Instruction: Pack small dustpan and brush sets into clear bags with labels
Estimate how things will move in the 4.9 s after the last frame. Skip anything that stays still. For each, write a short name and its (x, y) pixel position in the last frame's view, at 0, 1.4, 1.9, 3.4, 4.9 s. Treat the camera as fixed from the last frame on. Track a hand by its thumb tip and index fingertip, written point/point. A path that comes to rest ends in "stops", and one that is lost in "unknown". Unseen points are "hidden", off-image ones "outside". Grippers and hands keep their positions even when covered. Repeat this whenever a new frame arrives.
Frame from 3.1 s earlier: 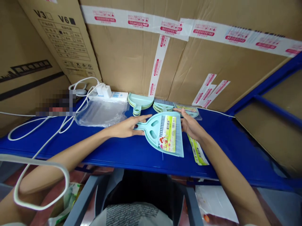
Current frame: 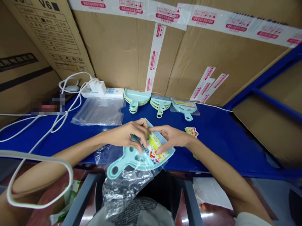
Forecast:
blue dustpan and brush set with label: (146, 153) (156, 113) stops
clear plastic bag: (123, 176) (134, 122) (137, 123) (161, 113) (161, 115)
left hand: (146, 154)/(148, 151) (135, 107)/(138, 106) (135, 105)/(139, 104) unknown
right hand: (160, 157)/(142, 134) (161, 128)/(163, 100) (161, 128)/(161, 102) (175, 106)/(173, 104) (172, 108)/(178, 102)

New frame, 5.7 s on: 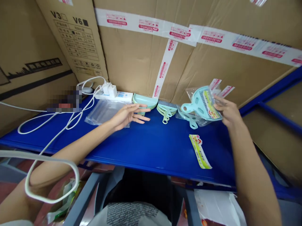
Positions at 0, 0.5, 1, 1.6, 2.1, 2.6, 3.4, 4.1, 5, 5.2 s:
blue dustpan and brush set with label: (204, 104) (191, 111) stops
clear plastic bag: (206, 105) (191, 111) stops
light blue dustpan: (145, 101) (145, 101) (145, 101) (145, 102) (145, 100) (162, 130) (165, 141) (140, 138) (139, 135) (139, 135)
light green dustpan: hidden hidden hidden (145, 106) (146, 105) (180, 137) (180, 137) (176, 142) (175, 141) (175, 140)
left hand: (141, 105)/(147, 106) (143, 109)/(149, 111) (144, 109)/(150, 112) (143, 114)/(142, 111) (141, 104)/(139, 106) (162, 164)/(160, 165) (161, 181)/(172, 184) (135, 170)/(141, 169) (110, 126)/(130, 115) (110, 127)/(129, 115)
right hand: (211, 106)/(211, 99) (190, 106)/(189, 106) (188, 121)/(183, 115) (175, 116)/(171, 113) (187, 114)/(181, 113) (203, 111)/(194, 110) (198, 112)/(191, 111) (174, 145)/(169, 129) stops

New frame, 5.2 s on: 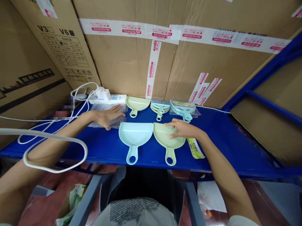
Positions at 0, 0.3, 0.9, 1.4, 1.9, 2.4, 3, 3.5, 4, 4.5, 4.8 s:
green brush with grey bristles: hidden hidden hidden hidden hidden hidden (159, 109) (160, 99) (164, 86) (159, 96) (166, 134)
light blue brush: (160, 105) (160, 105) (160, 105) (160, 105) (160, 105) (160, 105) (159, 105) (161, 96) (163, 102) (162, 99) (181, 132)
left hand: (106, 129)/(124, 116) (102, 130)/(119, 114) (139, 141)/(149, 127) (136, 139)/(146, 127) (137, 139)/(145, 127) (136, 139)/(145, 127) (138, 119)/(140, 116) (136, 116)/(137, 117) (140, 113)/(140, 100) (136, 107)/(136, 101) (134, 107)/(134, 105)
right hand: (168, 139)/(163, 124) (168, 139)/(163, 125) (168, 138)/(163, 124) (167, 136)/(163, 124) (167, 136)/(162, 124) (167, 132)/(163, 122) (158, 115)/(160, 116) (166, 97)/(169, 101) (190, 98)/(188, 102) (187, 111)/(184, 114) (180, 149)/(177, 149)

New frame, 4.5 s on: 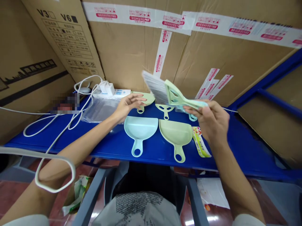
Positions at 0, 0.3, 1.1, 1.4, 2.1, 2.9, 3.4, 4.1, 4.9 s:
light blue dustpan: (141, 128) (141, 128) (141, 128) (141, 128) (141, 128) (141, 128) (149, 120) (148, 105) (152, 108)
green brush with grey bristles: (169, 92) (175, 133) stops
light blue brush: (172, 96) (190, 131) (141, 129) (141, 128) (142, 127) (141, 127) (149, 116) (149, 105) (154, 108)
left hand: (143, 103)/(143, 97) (140, 103)/(140, 101) (131, 96)/(131, 96) (134, 100)/(136, 100) (143, 113)/(143, 114) (142, 109)/(142, 111) (137, 97)/(137, 99) (144, 106)/(144, 102) (150, 110)/(149, 105)
right hand: (201, 110)/(197, 113) (189, 149)/(187, 149) (136, 151)/(137, 152) (137, 151)/(140, 146) (163, 109)/(162, 105) (136, 152)/(131, 138) (161, 135)/(153, 129) (170, 116)/(169, 105) (169, 115)/(167, 118)

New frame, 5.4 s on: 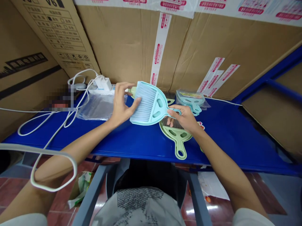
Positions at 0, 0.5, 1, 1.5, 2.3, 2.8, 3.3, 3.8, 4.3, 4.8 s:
light blue dustpan: (149, 105) (147, 109) (147, 108) (147, 106) (134, 127) (138, 128) (138, 128) (141, 127) (142, 123) (139, 122)
light blue brush: (151, 105) (149, 109) (149, 109) (149, 107) (135, 128) (138, 127) (138, 127) (142, 125) (143, 121) (140, 120)
left hand: (143, 99)/(138, 89) (148, 107)/(148, 107) (144, 102)/(143, 103) (136, 93)/(136, 96) (140, 113)/(143, 114) (143, 105)/(146, 107) (144, 110)/(147, 111) (142, 144)/(155, 119) (144, 134)/(155, 118) (142, 157)/(134, 148)
right hand: (166, 112)/(166, 114) (161, 115)/(162, 117) (162, 114)/(162, 116) (164, 113)/(164, 115) (170, 110)/(171, 118) (172, 162)/(170, 137) (174, 150)/(169, 140) (172, 157)/(169, 133) (172, 155)/(175, 154) (200, 126)/(201, 125)

